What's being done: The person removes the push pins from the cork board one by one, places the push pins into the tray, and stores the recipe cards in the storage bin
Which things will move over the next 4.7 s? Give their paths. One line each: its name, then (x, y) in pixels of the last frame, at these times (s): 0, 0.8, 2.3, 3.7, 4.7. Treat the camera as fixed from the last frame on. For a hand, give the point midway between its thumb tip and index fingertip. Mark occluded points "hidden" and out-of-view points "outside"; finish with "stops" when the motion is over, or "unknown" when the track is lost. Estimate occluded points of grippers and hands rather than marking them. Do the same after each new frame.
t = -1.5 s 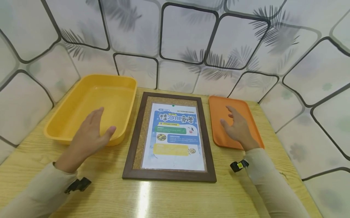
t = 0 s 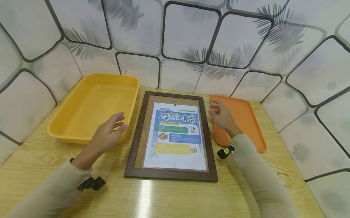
left hand: (126, 119) (129, 117) (139, 127) (145, 134) (147, 133)
right hand: (210, 105) (202, 103) (189, 100) (178, 105) (176, 104)

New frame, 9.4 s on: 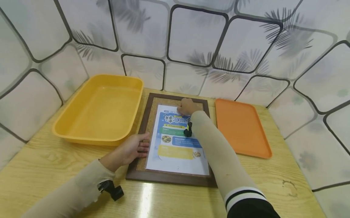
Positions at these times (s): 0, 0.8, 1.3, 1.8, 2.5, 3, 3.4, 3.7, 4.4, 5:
right hand: (182, 111) (181, 110) (181, 109) (181, 110) (183, 110) (182, 110) (183, 110) (185, 110) (191, 111) (196, 110)

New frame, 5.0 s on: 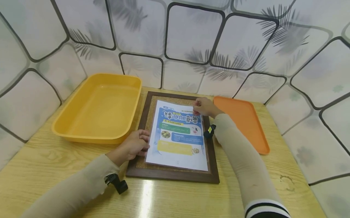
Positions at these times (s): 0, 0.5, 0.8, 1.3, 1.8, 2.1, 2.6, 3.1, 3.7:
laminated blue and white recipe card: (177, 133) (177, 130) (176, 128) (174, 122) (169, 115) (165, 111) (154, 107) (137, 109) (139, 103)
left hand: (150, 140) (150, 137) (149, 135) (146, 130) (140, 124) (136, 121) (125, 116) (112, 111) (111, 113)
right hand: (194, 108) (199, 107) (202, 107) (207, 107) (211, 108) (214, 109) (214, 108) (218, 110) (219, 110)

